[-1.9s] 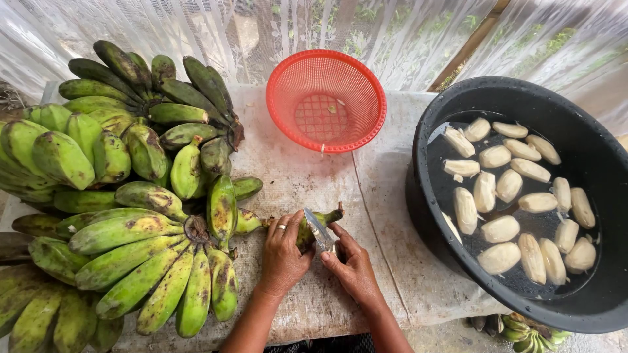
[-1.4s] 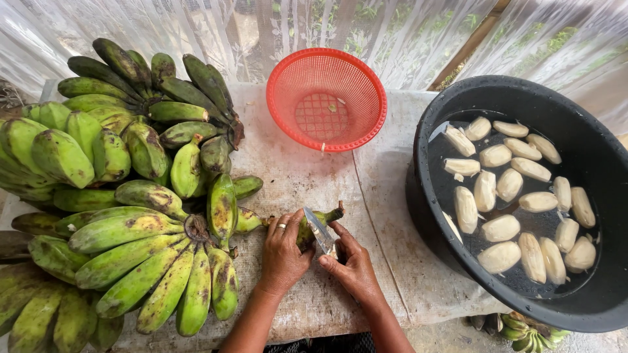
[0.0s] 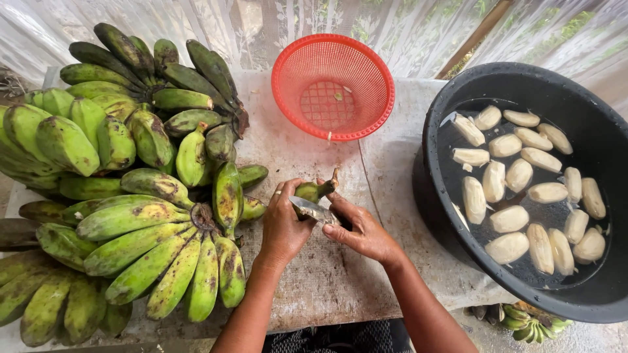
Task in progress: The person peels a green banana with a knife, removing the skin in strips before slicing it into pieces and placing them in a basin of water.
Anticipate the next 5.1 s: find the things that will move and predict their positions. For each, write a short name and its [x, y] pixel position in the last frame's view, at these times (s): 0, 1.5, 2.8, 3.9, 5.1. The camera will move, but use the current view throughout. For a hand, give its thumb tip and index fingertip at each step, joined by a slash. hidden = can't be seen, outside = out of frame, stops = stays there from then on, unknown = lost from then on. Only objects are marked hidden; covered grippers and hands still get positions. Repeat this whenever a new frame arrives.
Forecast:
kitchen knife: [327, 216] [343, 204] [320, 211] [365, 203] [332, 237]
left hand: [322, 215]/[303, 181] [331, 221]/[323, 192] [285, 190]/[296, 185] [282, 198]/[298, 185] [289, 187]/[308, 185]
right hand: [324, 230]/[329, 194] [348, 188]/[322, 191] [315, 224]/[327, 188] [371, 190]/[347, 191] [325, 253]/[320, 205]

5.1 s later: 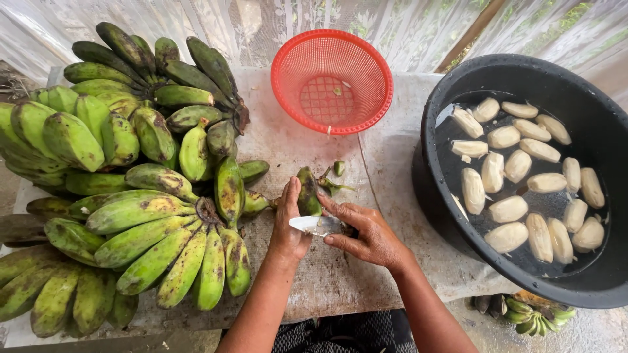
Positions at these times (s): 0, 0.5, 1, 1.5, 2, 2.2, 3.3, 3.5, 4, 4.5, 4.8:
green banana: [308, 194] [303, 191] [302, 193] [301, 191] [302, 187] [311, 186] [323, 194] [312, 187] [317, 193] [311, 186] [309, 183]
kitchen knife: [332, 227] [325, 217] [330, 218] [331, 221] [332, 230] [341, 213] [351, 209] [351, 218] [344, 217] [363, 209] [352, 215]
left hand: [288, 180]/[307, 178] [287, 183]/[297, 168] [290, 183]/[298, 168] [288, 178]/[299, 167] [303, 185]/[300, 163] [318, 194]/[310, 166] [338, 207]/[331, 182] [321, 201]/[311, 172] [334, 207]/[321, 179] [293, 186]/[294, 161] [292, 174]/[292, 156]
right hand: [325, 244]/[320, 197] [320, 225]/[320, 221] [325, 230]/[324, 196] [322, 221]/[317, 191] [335, 216]/[323, 198] [338, 214]/[334, 183] [353, 197]/[333, 177] [346, 211]/[331, 184] [345, 199]/[333, 186] [363, 186]/[347, 177] [345, 215]/[341, 187]

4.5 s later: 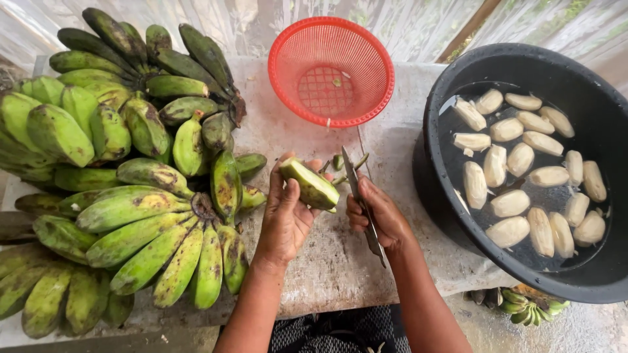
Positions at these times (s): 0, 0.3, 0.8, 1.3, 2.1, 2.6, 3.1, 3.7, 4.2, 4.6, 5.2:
green banana: [310, 183] [308, 180] [310, 182] [309, 182] [304, 173] [307, 165] [313, 171] [311, 179] [315, 180] [317, 181] [320, 186]
kitchen knife: [363, 206] [352, 213] [341, 208] [331, 224] [343, 217] [357, 211] [340, 211] [341, 228] [346, 217] [346, 216] [359, 215]
left hand: [291, 184]/[292, 157] [290, 170]/[290, 152] [294, 178]/[296, 156] [308, 188]/[300, 162] [301, 170]/[293, 149] [298, 164]/[293, 141] [295, 160]/[300, 142] [295, 172]/[296, 150] [323, 195]/[312, 160] [333, 198]/[318, 164] [327, 203]/[321, 168]
right hand: [363, 182]/[346, 173] [345, 213]/[340, 184] [332, 216]/[327, 185] [329, 213]/[327, 187] [333, 210]/[326, 180] [361, 185]/[349, 177] [328, 218]/[330, 201] [341, 207]/[333, 185] [335, 212]/[331, 174] [336, 205]/[332, 174] [357, 190]/[344, 185]

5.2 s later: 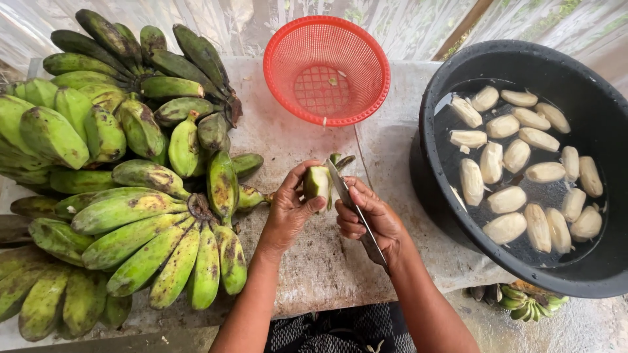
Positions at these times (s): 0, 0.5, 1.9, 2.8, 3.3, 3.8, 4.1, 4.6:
green banana: [317, 184] [308, 178] [293, 183] [301, 183] [308, 188] [307, 196] [330, 208] [304, 181]
kitchen knife: [356, 213] [347, 222] [368, 206] [338, 211] [341, 223] [340, 208] [353, 201] [353, 222]
left hand: [324, 201]/[318, 167] [292, 172]/[293, 145] [273, 174]/[282, 155] [285, 168]/[302, 156] [290, 173]/[303, 158] [294, 176]/[312, 165] [315, 189]/[334, 175] [301, 181]/[295, 154]
right hand: [354, 188]/[341, 183] [333, 213]/[333, 182] [357, 180]/[353, 162] [322, 224]/[320, 186] [343, 204]/[326, 199] [331, 224]/[329, 184] [345, 183]/[340, 161] [340, 197]/[329, 169]

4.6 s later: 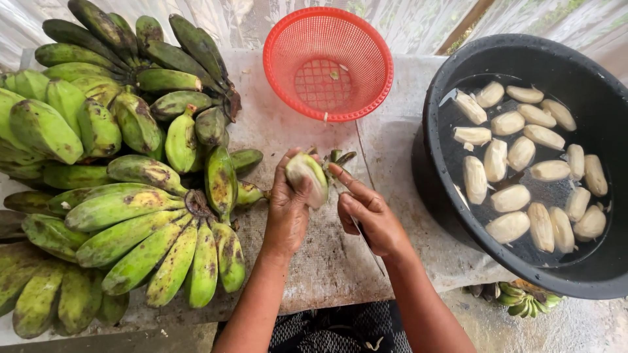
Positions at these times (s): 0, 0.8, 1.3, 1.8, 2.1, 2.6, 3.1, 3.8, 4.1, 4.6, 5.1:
green banana: [307, 179] [324, 187] [314, 181] [315, 182] [310, 185] [308, 179] [298, 173] [303, 173] [302, 174] [302, 175] [302, 170]
kitchen knife: [356, 222] [351, 214] [353, 229] [345, 228] [349, 220] [354, 218] [355, 204] [343, 205] [340, 212] [358, 214] [337, 207]
left hand: [304, 179]/[299, 151] [337, 204]/[330, 174] [311, 187]/[307, 160] [319, 195]/[309, 163] [311, 194]/[307, 164] [295, 178]/[300, 158] [289, 172]/[286, 154] [299, 175]/[289, 155] [304, 180]/[291, 155] [296, 178]/[288, 152] [291, 167]/[288, 149]
right hand: [343, 196]/[332, 167] [349, 188]/[342, 186] [341, 204]/[331, 177] [339, 202]/[331, 186] [346, 192]/[335, 188] [356, 186]/[337, 187] [343, 202]/[340, 182] [327, 217]/[330, 183] [332, 213]/[330, 185] [353, 190]/[344, 172] [324, 218]/[339, 168]

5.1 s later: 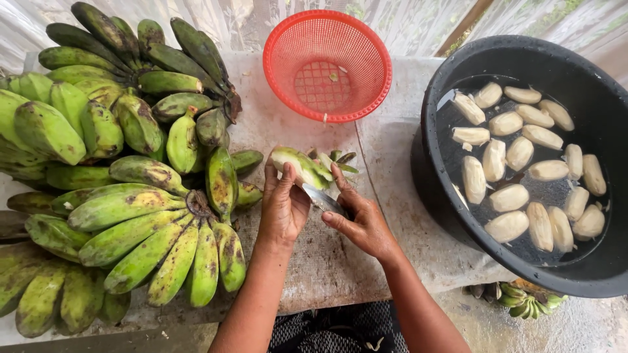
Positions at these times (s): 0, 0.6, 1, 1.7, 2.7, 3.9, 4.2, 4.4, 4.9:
green banana: [299, 170] [302, 173] [303, 176] [306, 174] [296, 176] [320, 186] [318, 187] [318, 180] [320, 185]
kitchen knife: [334, 207] [332, 220] [334, 203] [336, 211] [355, 201] [353, 210] [355, 210] [346, 217] [350, 223]
left hand: [287, 167]/[284, 149] [293, 173]/[284, 151] [291, 176]/[284, 152] [302, 178]/[288, 153] [308, 179]/[284, 153] [336, 202]/[332, 175] [323, 199]/[317, 165] [319, 192]/[310, 157] [329, 202]/[318, 166]
right hand: [321, 217]/[336, 167] [328, 204]/[329, 175] [325, 212]/[324, 173] [335, 189]/[326, 172] [347, 172]/[336, 157] [348, 186]/[334, 174] [356, 193]/[334, 175] [339, 205]/[334, 177] [346, 197]/[338, 187]

